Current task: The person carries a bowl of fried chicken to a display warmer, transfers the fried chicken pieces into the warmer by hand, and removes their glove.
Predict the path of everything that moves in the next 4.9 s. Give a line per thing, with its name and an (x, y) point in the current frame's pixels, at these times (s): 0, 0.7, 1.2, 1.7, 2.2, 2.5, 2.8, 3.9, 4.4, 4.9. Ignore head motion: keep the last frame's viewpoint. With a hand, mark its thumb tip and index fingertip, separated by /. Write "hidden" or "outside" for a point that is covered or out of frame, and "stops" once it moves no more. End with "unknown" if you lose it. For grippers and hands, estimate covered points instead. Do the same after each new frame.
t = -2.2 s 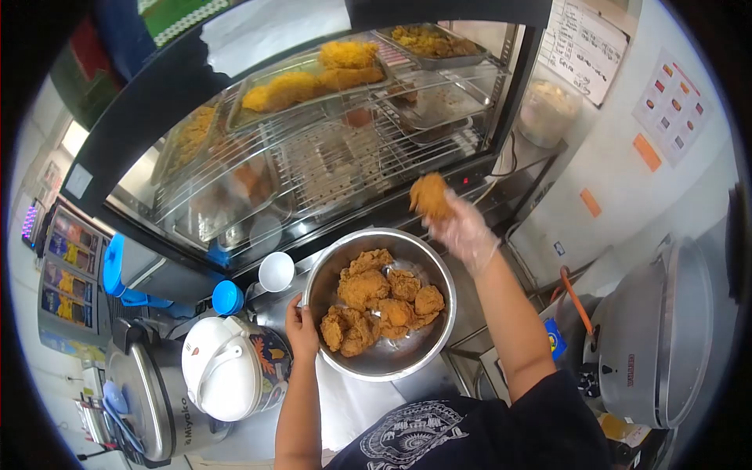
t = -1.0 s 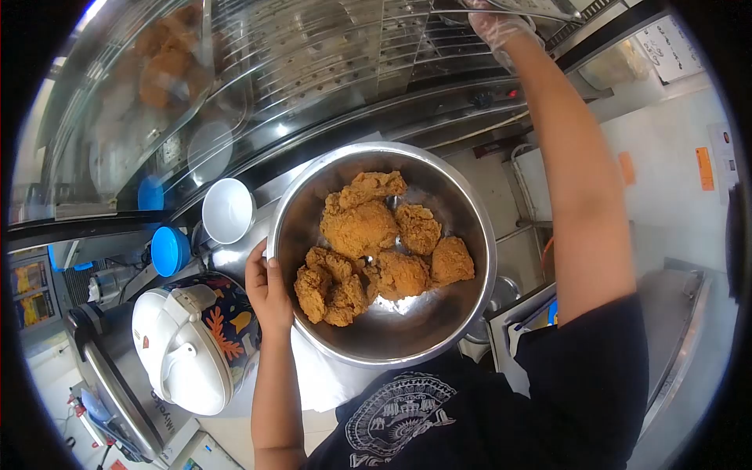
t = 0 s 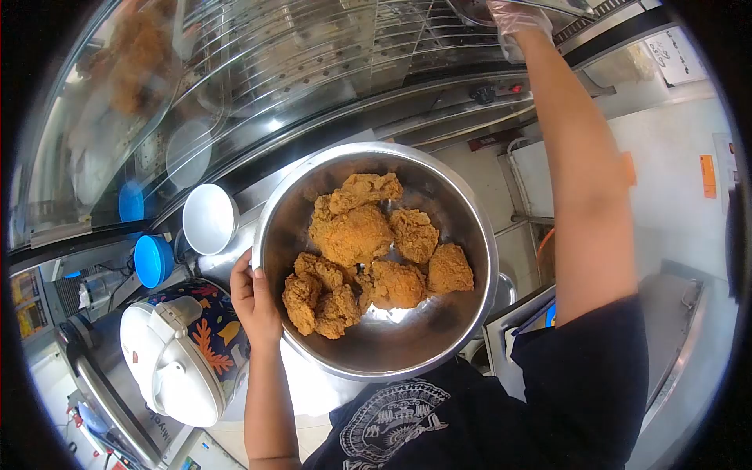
stainless steel bowl: (375, 261) (373, 268) (373, 273) (374, 277) (376, 270) (374, 267) (375, 266) (370, 280) (376, 274) (375, 268)
fried chicken piece: (353, 235) (353, 235) (334, 247) (389, 221) (517, 76) (519, 22) hidden hidden hidden hidden
fried chicken piece: (300, 303) (300, 303) (300, 303) (300, 303) (300, 303) (300, 303) (300, 303) (372, 221) (522, 41) hidden
right hand: (496, 1)/outside (476, 235)/(477, 210) (380, 280)/(347, 258) (387, 268)/(391, 223) (578, 97)/(552, 84) (551, 21)/(538, 27) (539, 29)/(538, 34) (392, 224)/(400, 226) (557, 49)/(539, 55) (509, 32)/(509, 42)

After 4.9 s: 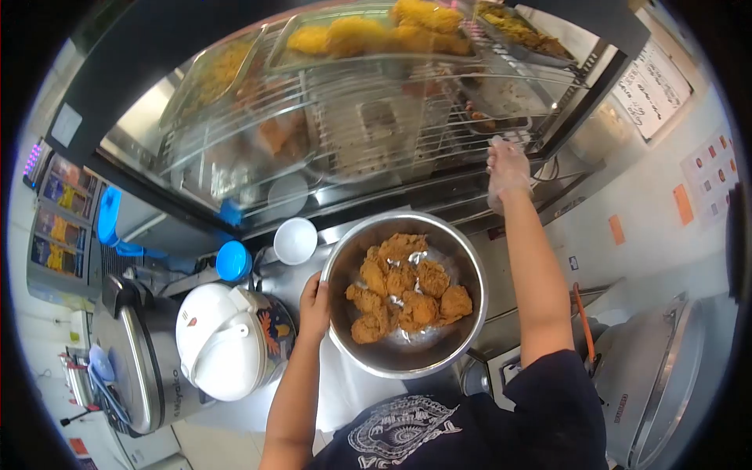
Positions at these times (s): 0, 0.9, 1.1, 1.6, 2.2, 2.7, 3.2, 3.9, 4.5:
fried chicken piece: (421, 308) (446, 263) (511, 191) (472, 81) hidden hidden hidden (481, 70) hidden
fried chicken piece: (370, 327) (370, 327) (370, 327) (370, 327) (370, 327) (370, 327) (377, 324) (515, 88) hidden
right hand: (493, 139)/(494, 145) (463, 266)/(444, 247) (526, 191)/(515, 178) (475, 88)/(488, 86) (484, 89)/(485, 83) (380, 345)/(362, 323) (385, 341)/(389, 315) (517, 97)/(530, 96) (481, 217)/(488, 205)

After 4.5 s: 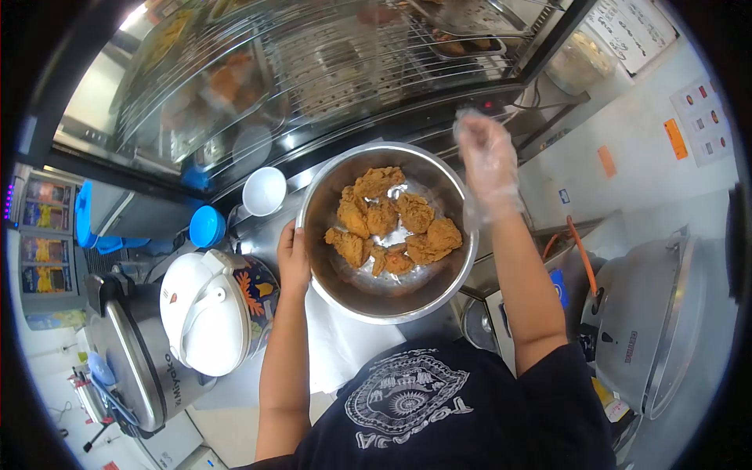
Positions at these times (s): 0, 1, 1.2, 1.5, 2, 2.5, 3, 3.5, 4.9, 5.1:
fried chicken piece: (348, 246) (340, 253) (349, 221) (456, 47) (446, 35) hidden hidden hidden hidden hidden
fried chicken piece: (443, 235) (443, 235) (443, 235) (443, 235) (443, 235) (443, 235) (421, 255) (439, 167) (463, 47) (457, 46)
right hand: (458, 134)/(464, 122) (351, 257)/(356, 244) (377, 228)/(375, 209) (481, 63)/(485, 31) (498, 35)/(510, 21) (419, 208)/(425, 191) (405, 256)/(426, 231) (473, 159)/(436, 147) (470, 57)/(473, 57) (457, 90)/(461, 90)

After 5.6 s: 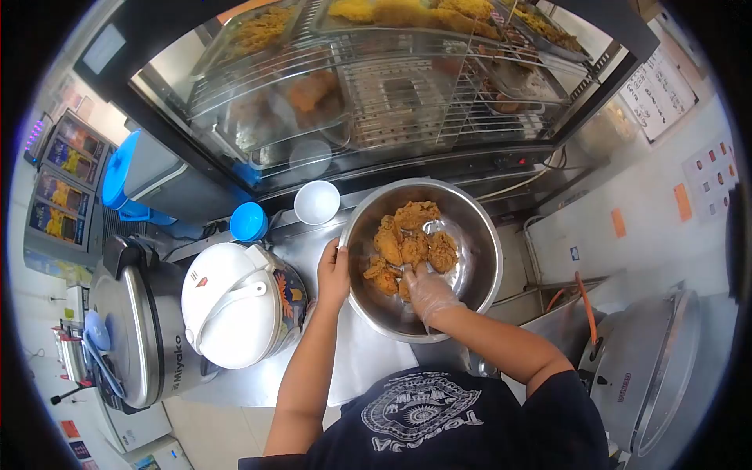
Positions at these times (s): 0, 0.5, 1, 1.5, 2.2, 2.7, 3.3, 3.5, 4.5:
fried chicken piece: (407, 287) (415, 280) (531, 176) hidden hidden hidden hidden hidden hidden
fried chicken piece: (416, 215) (416, 215) (416, 215) (416, 215) (416, 215) (416, 215) (426, 216) (475, 189) hidden
right hand: (417, 287)/(412, 271) (424, 277)/(418, 273) (545, 182)/(530, 173) (539, 98)/(535, 106) (533, 102)/(541, 103) (443, 205)/(445, 195) (445, 228)/(437, 212) (490, 198)/(504, 178) (488, 160)/(489, 159)

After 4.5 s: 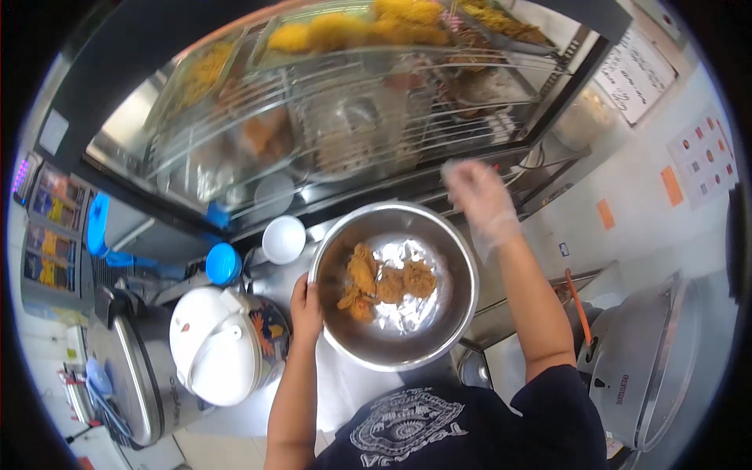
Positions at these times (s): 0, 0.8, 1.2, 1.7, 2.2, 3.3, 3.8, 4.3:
fried chicken piece: (418, 278) (468, 203) (509, 77) stops
fried chicken piece: (390, 286) (390, 286) (390, 286) (390, 286) (379, 283) (458, 70) stops
right hand: (449, 179)/(451, 177) (467, 207)/(477, 175) (499, 74)/(538, 72) (492, 140)/(500, 128) (382, 303)/(372, 272) (443, 85)/(480, 68) (398, 254)/(400, 232) (369, 273)/(353, 265)

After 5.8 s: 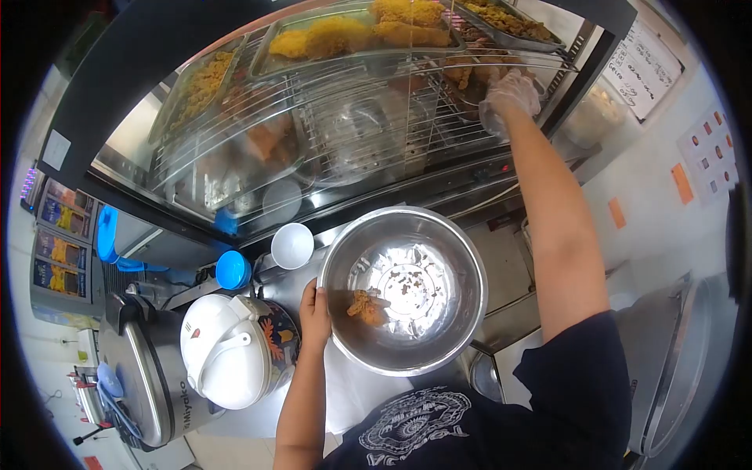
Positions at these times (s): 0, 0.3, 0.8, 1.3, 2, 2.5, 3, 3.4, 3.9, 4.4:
stainless steel bowl: (403, 290) (402, 291) (402, 292) (401, 292) (403, 290) (404, 290) (402, 291) (403, 290) (406, 292) (460, 356)
fried chicken wing: (367, 308) (367, 308) (368, 312) (389, 298) (389, 280) (451, 229) (483, 77) (475, 83) (475, 83) hidden
left hand: (320, 288)/(324, 279) (320, 289)/(324, 280) (321, 289)/(325, 278) (322, 288)/(325, 277) (322, 289)/(327, 279) (321, 290)/(324, 279) (322, 289)/(326, 281) (321, 289)/(325, 279) (333, 295)/(331, 283) (372, 359)/(368, 337)
right hand: (497, 70)/(512, 81) (489, 69)/(516, 74) (351, 301)/(367, 295) (401, 310)/(391, 283) (403, 284)/(397, 272) (468, 248)/(455, 219) (488, 89)/(501, 71) (486, 106)/(518, 83) (471, 315)/(476, 310) (525, 383)/(525, 382)

